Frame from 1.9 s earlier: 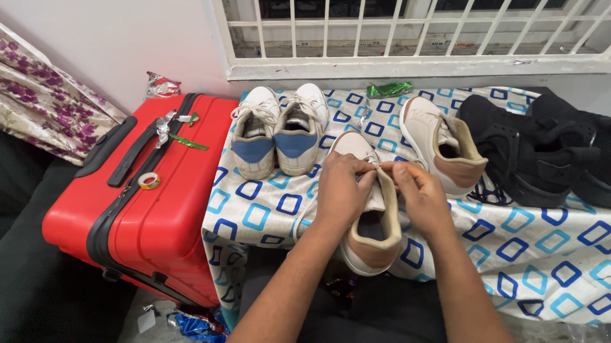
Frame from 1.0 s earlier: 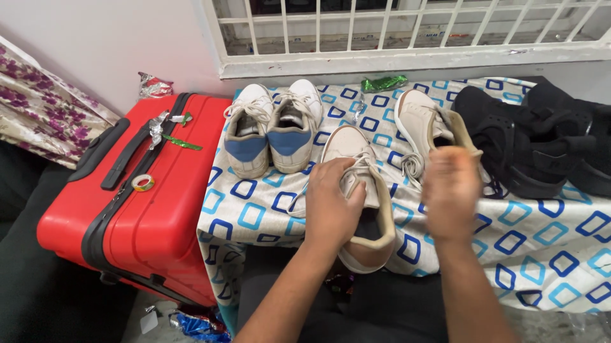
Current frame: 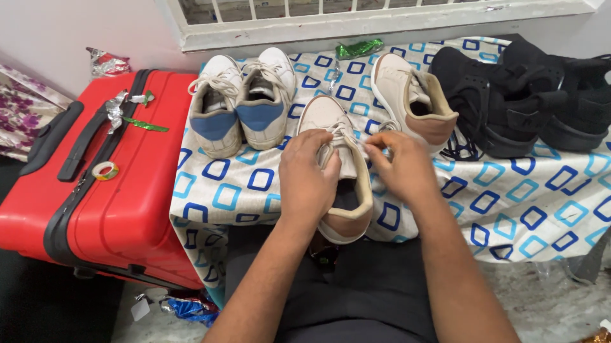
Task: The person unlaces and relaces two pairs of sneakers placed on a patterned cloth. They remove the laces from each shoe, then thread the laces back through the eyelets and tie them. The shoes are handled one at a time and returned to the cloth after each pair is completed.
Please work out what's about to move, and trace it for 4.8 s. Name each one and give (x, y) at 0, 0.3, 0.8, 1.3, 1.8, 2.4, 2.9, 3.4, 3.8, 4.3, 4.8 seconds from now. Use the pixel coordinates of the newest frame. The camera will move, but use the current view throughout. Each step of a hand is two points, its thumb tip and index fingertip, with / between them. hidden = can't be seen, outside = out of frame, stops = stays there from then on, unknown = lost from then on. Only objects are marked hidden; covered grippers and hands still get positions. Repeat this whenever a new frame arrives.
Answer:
off-white shoelace: (346, 135) (345, 137) (344, 131) (342, 133) (342, 139) (331, 139) (331, 139) (331, 136) (330, 136) (333, 137) (335, 141)
left hand: (335, 153)/(330, 138) (333, 154)/(328, 135) (334, 152)/(329, 134) (334, 152)/(327, 133) (335, 157)/(320, 136) (314, 157)/(301, 153) (304, 150)/(299, 150) (310, 139)/(309, 149) (301, 136)/(304, 143) (288, 131)/(307, 141) (269, 122)/(287, 133)
right hand: (367, 151)/(370, 144) (370, 151)/(374, 140) (381, 148)/(382, 140) (357, 143)/(357, 130) (372, 147)/(372, 135) (370, 145)/(371, 135) (378, 136)/(376, 137) (358, 130)/(362, 152) (377, 127)/(373, 146) (394, 122)/(385, 128) (400, 119)/(388, 132)

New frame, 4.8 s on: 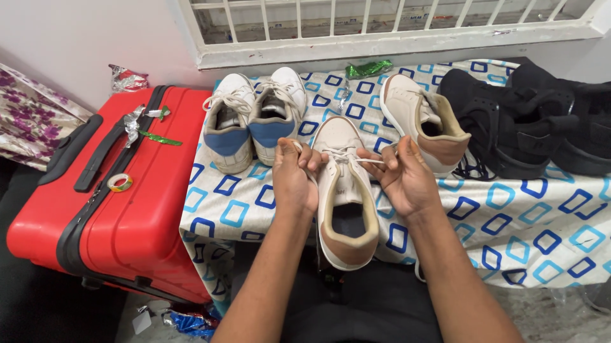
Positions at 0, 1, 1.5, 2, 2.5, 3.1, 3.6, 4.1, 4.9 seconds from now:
beige sneaker with brown heel: (345, 192) (350, 193) (332, 188) (321, 188) stops
off-white shoelace: (344, 157) (347, 158) (342, 156) (341, 157) (333, 162) (411, 195) (449, 216) (402, 184) (391, 204)
left hand: (279, 137)/(297, 149) (294, 125)/(310, 134) (290, 114)/(304, 130) (300, 127)/(290, 133) (394, 194)/(393, 172) (390, 219)/(391, 210) (437, 198)/(421, 178) (379, 162)/(381, 144) (361, 196)/(366, 193)
right hand: (408, 138)/(397, 150) (416, 142)/(406, 151) (416, 138)/(407, 158) (402, 147)/(390, 164) (413, 167)/(408, 185) (551, 156)/(527, 173) (559, 191)/(508, 225) (495, 185)/(458, 226) (368, 278)/(372, 258)

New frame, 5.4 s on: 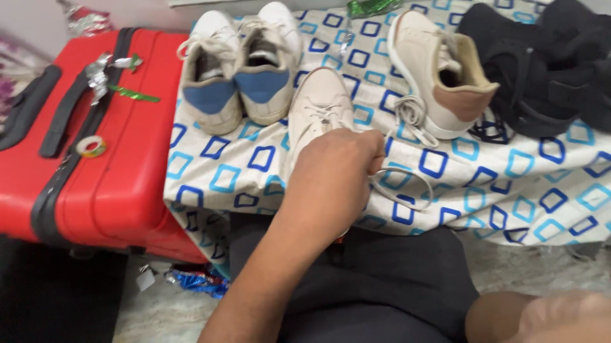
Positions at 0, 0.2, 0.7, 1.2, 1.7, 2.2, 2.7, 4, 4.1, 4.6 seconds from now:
beige sneaker with brown heel: (320, 119) (320, 119) (320, 119) (325, 160) (325, 158) stops
off-white shoelace: (396, 173) (395, 172) (364, 149) (330, 118) (317, 116) (315, 124) (313, 120) (305, 123) (305, 126) (314, 120)
left hand: (364, 163)/(368, 163) (362, 165)/(366, 168) (351, 144)/(348, 148) (338, 148)/(307, 120) (312, 132)/(311, 128) (296, 129)/(306, 125) (297, 127)/(307, 125) (248, 122)/(256, 123) (237, 116)/(246, 123) (303, 134)/(297, 128)

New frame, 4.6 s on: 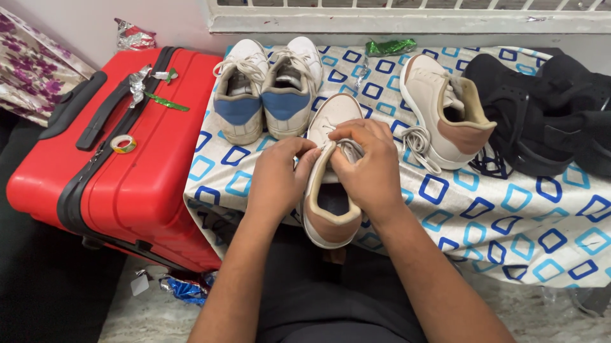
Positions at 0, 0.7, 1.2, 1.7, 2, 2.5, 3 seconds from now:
off-white shoelace: (327, 140) (325, 141) (325, 140) (319, 146) (325, 142) (315, 142) (313, 153)
left hand: (315, 152)/(310, 146) (315, 151)/(311, 141) (317, 146)/(313, 146) (287, 154)/(276, 138) (316, 153)/(313, 143) (273, 134)/(280, 142) (270, 140)/(265, 154)

